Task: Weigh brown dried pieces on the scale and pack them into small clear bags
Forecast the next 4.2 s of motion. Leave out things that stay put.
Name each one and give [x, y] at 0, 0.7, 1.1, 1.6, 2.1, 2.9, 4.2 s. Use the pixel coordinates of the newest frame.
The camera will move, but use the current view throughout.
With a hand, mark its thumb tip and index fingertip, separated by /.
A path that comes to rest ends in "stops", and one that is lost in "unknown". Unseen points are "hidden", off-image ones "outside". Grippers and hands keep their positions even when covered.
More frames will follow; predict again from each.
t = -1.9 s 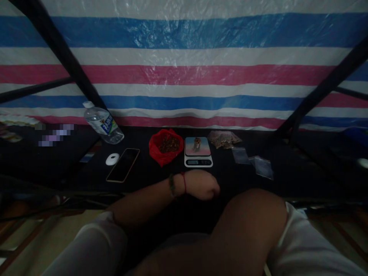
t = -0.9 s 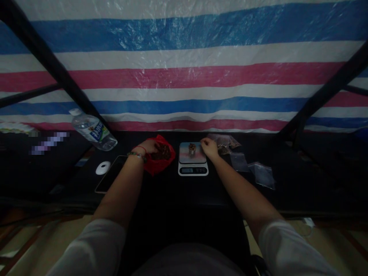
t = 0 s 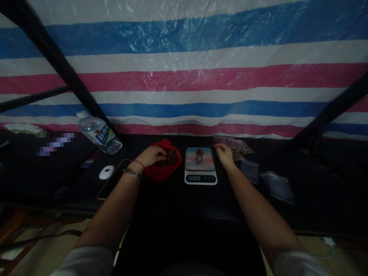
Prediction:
small clear zip bag: [250, 171] [250, 171] [250, 171] [250, 171] [250, 171] [250, 171] [228, 159]
pinch of brown dried pieces: [165, 156] [194, 159] stops
left hand: [165, 158]/[166, 157] [194, 162]/[196, 163] [194, 162]/[194, 158] unknown
right hand: [216, 146]/[213, 148] [216, 147]/[212, 147] [215, 146]/[211, 147] [215, 146]/[211, 147] [218, 147]/[214, 146] [216, 147]/[212, 147] [236, 155]/[236, 156]

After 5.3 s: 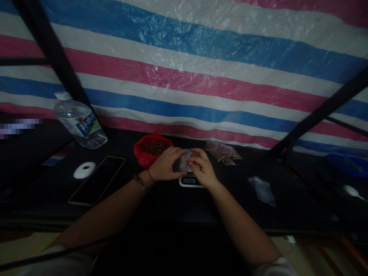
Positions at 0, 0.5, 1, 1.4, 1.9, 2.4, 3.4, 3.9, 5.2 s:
small clear zip bag: [185, 162] [184, 170] [181, 160] [186, 156] [188, 156] [186, 158] [190, 157] [179, 153] [190, 160]
small pile of brown dried pieces: [195, 157] [195, 157] [195, 157] [196, 158] [196, 156] [194, 157] [188, 158] [177, 154] [183, 159]
pinch of brown dried pieces: [190, 163] [190, 163] [190, 163] [190, 163] [190, 163] [190, 163] [190, 163] [190, 163] [200, 162]
left hand: [186, 174]/[189, 153] [189, 179]/[192, 161] [187, 168]/[185, 154] [189, 159]/[188, 148] [189, 165]/[188, 151] [190, 165]/[188, 151] [192, 164]/[190, 153] [184, 158]/[182, 152] [187, 163]/[186, 161]
right hand: [190, 163]/[186, 163] [186, 173]/[183, 168] [204, 149]/[208, 137] [195, 162]/[197, 153] [196, 162]/[197, 151] [196, 162]/[195, 154] [197, 160]/[195, 153] [205, 158]/[201, 149] [198, 166]/[193, 159]

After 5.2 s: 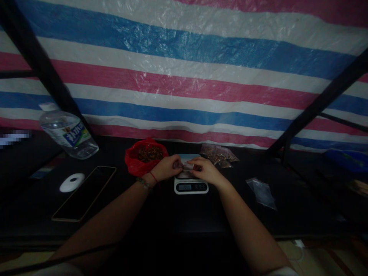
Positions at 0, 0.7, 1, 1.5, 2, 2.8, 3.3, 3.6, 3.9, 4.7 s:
small clear zip bag: [184, 166] [175, 161] [173, 159] [183, 165] [176, 161] [183, 165] [184, 164] [184, 164] [184, 165] [173, 160]
small pile of brown dried pieces: [177, 165] [172, 160] [172, 159] [181, 167] hidden hidden hidden hidden hidden hidden
pinch of brown dried pieces: [194, 167] [194, 165] [199, 159] [188, 166] hidden hidden hidden hidden hidden hidden
left hand: [181, 169]/[180, 166] [181, 162]/[177, 158] [181, 164]/[177, 156] [187, 175]/[185, 164] [180, 167]/[179, 162] [182, 163]/[180, 161] [185, 173]/[184, 160] [186, 174]/[185, 160] [185, 171]/[183, 159] [180, 163]/[177, 154]
right hand: [193, 171]/[187, 164] [192, 169]/[187, 159] [194, 163]/[197, 154] [189, 169]/[187, 158] [195, 164]/[191, 155] [190, 168]/[186, 159] [191, 165]/[190, 155] [191, 166]/[191, 150] [191, 168]/[189, 153] [192, 176]/[193, 150]

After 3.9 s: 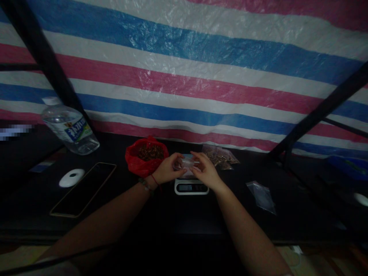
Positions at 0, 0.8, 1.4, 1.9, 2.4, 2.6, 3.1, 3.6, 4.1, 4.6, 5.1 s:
small clear zip bag: [185, 165] [174, 159] [173, 160] [183, 171] [185, 169] [187, 168] [187, 172] stops
left hand: [186, 171]/[184, 159] [180, 163]/[177, 153] [181, 164]/[177, 151] [189, 180]/[188, 153] [188, 179]/[188, 172] [188, 176]/[190, 171] [184, 167]/[184, 167] [183, 165]/[181, 166] [184, 166]/[183, 167] [186, 171]/[186, 171] [184, 163]/[181, 165]
right hand: [192, 168]/[190, 154] [192, 176]/[194, 151] [192, 168]/[196, 151] [191, 171]/[188, 173] [191, 167]/[190, 165] [193, 165]/[191, 166] [192, 166]/[191, 167] [193, 166]/[192, 166] [191, 166]/[191, 167] [189, 170]/[188, 172] [195, 164]/[196, 168]

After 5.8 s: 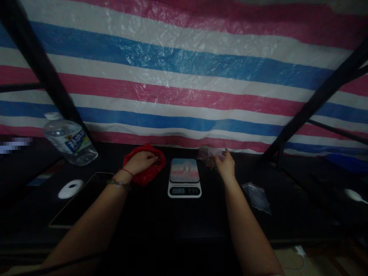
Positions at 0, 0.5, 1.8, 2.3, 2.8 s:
left hand: [160, 158]/[158, 161] [152, 189]/[152, 194] [159, 227]/[171, 208] unknown
right hand: [215, 154]/[222, 148] [187, 172]/[186, 161] [212, 213]/[212, 200] [212, 198]/[211, 196] [203, 202]/[203, 199]

